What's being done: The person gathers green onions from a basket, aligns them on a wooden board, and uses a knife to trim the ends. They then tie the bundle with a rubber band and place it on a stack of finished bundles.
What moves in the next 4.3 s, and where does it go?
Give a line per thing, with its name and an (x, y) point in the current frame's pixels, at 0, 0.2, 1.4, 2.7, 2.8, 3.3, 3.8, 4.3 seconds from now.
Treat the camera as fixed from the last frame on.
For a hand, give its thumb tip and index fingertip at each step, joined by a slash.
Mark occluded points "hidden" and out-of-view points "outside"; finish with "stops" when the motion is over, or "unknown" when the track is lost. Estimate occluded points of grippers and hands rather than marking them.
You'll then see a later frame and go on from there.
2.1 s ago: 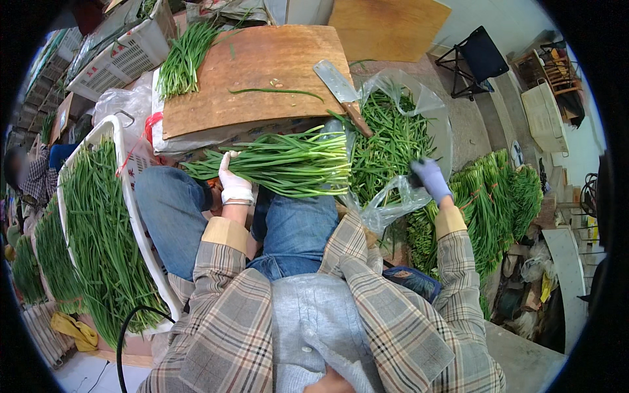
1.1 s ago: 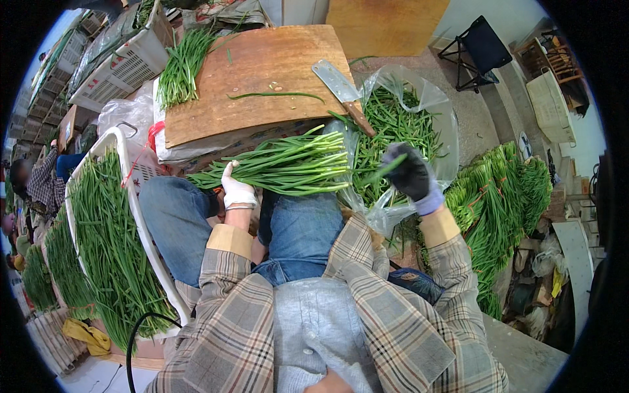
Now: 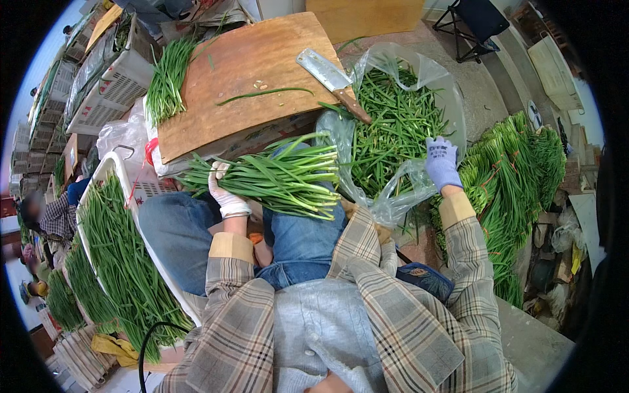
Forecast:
bunch of green onions: (272, 180) (264, 179) (196, 56) (184, 132) (178, 115) (235, 70) (251, 73) (242, 65)
left hand: (212, 169)/(214, 169) (202, 162)/(204, 165) (206, 33)/(208, 24) (197, 146)/(211, 133) (175, 121)/(192, 108) (233, 52)/(240, 58) (240, 62)/(229, 87) (227, 88)/(226, 92)
right hand: (416, 149)/(423, 136) (388, 141)/(391, 121) (209, 119)/(217, 64) (212, 105)/(210, 104) (248, 74)/(246, 69) (355, 140)/(355, 128) (337, 105)/(342, 96) (238, 97)/(242, 87)

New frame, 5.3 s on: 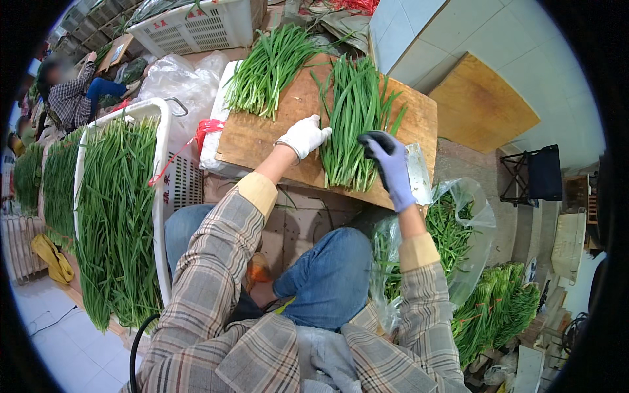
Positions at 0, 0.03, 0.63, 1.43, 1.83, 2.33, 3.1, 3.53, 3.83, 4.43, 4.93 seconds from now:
thick bunch of green onions: hidden hidden (112, 240) (112, 240) (112, 240) (118, 251) (108, 247) (143, 211) (166, 205) (183, 192) (183, 216)
left hand: (330, 130)/(314, 120) (328, 130)/(313, 120) (329, 138)/(318, 132) (102, 319)/(90, 331) (82, 314)/(89, 306) (99, 323)/(97, 304) (86, 333)/(77, 315) (128, 301)/(114, 284) (178, 340)/(160, 325) (95, 318)/(87, 314) (92, 299)/(92, 295)
right hand: (369, 141)/(366, 137) (377, 143)/(373, 137) (440, 246)/(442, 242) (325, 208)/(327, 200) (312, 190)/(312, 181) (202, 210)/(199, 203) (99, 272)/(113, 268) (129, 259)/(125, 260) (140, 254)/(131, 267) (169, 231)/(161, 240) (161, 235)/(150, 251)

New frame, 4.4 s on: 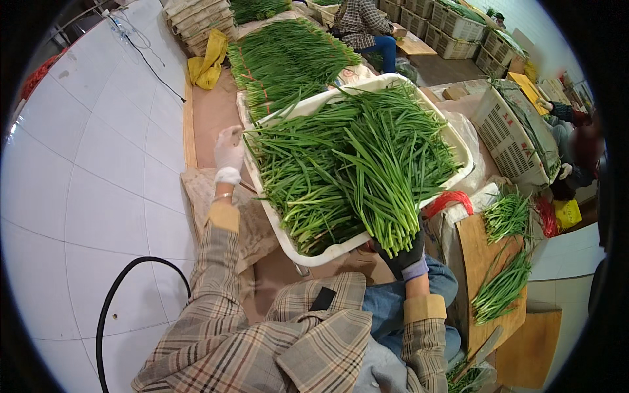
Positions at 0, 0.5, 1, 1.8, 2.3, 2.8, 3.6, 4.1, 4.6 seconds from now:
thick bunch of green onions: (383, 192) (368, 203) (367, 190) (370, 193) (368, 195) (363, 199) (351, 185) (364, 207) (452, 183)
left hand: (239, 140)/(239, 128) (245, 128)/(248, 126) (339, 205)/(335, 200) (346, 213)/(344, 221) (347, 193)/(346, 210) (364, 244)/(374, 249) (385, 261)/(392, 259) (373, 214)/(385, 214) (488, 240)/(488, 228)
right hand: (414, 219)/(393, 210) (418, 217)/(397, 210) (416, 215)/(392, 210) (413, 216)/(393, 209) (415, 217)/(393, 210) (389, 248)/(394, 222) (381, 251)/(402, 236) (391, 258)/(391, 241) (471, 282)/(506, 247)

